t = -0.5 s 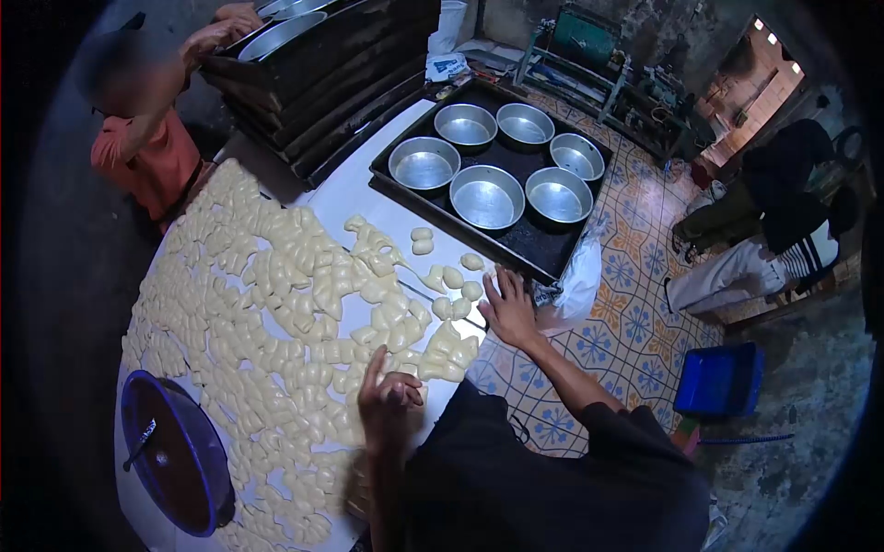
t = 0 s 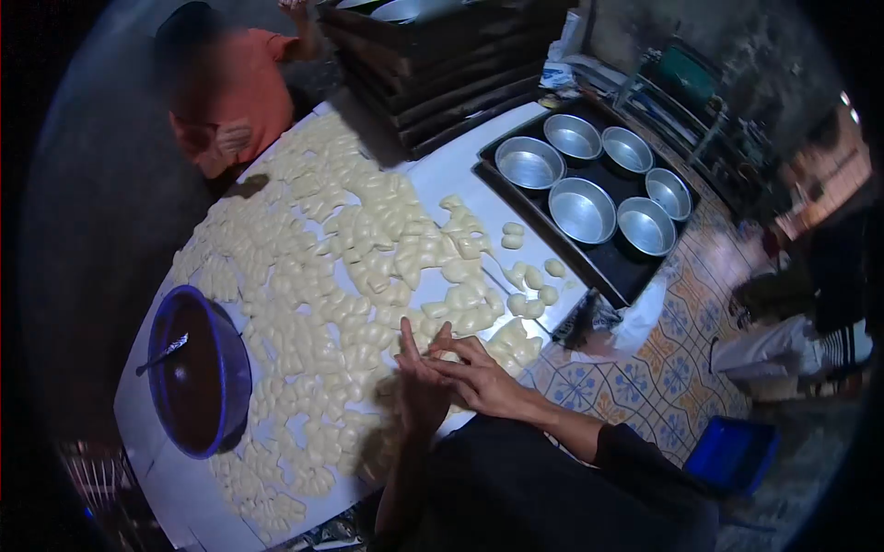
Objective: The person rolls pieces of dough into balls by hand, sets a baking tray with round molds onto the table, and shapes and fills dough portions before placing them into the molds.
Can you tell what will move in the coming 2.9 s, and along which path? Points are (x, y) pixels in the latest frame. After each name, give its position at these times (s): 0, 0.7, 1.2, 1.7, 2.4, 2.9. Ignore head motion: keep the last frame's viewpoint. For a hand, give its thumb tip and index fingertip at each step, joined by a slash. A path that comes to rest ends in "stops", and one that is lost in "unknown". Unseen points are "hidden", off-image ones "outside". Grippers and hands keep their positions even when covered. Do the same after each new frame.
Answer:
pale dough portion: (449, 359) (313, 433) (224, 388) (303, 400) (420, 381) (498, 266)
left hand: (394, 359)/(410, 325) (287, 436)/(306, 417) (198, 358)/(219, 375) (261, 408)/(290, 390) (423, 382)/(418, 366) (455, 345)/(406, 305)
right hand: (454, 376)/(439, 352) (307, 452)/(287, 428) (293, 416)/(286, 364) (318, 395)/(315, 398) (430, 387)/(418, 369) (500, 275)/(490, 267)

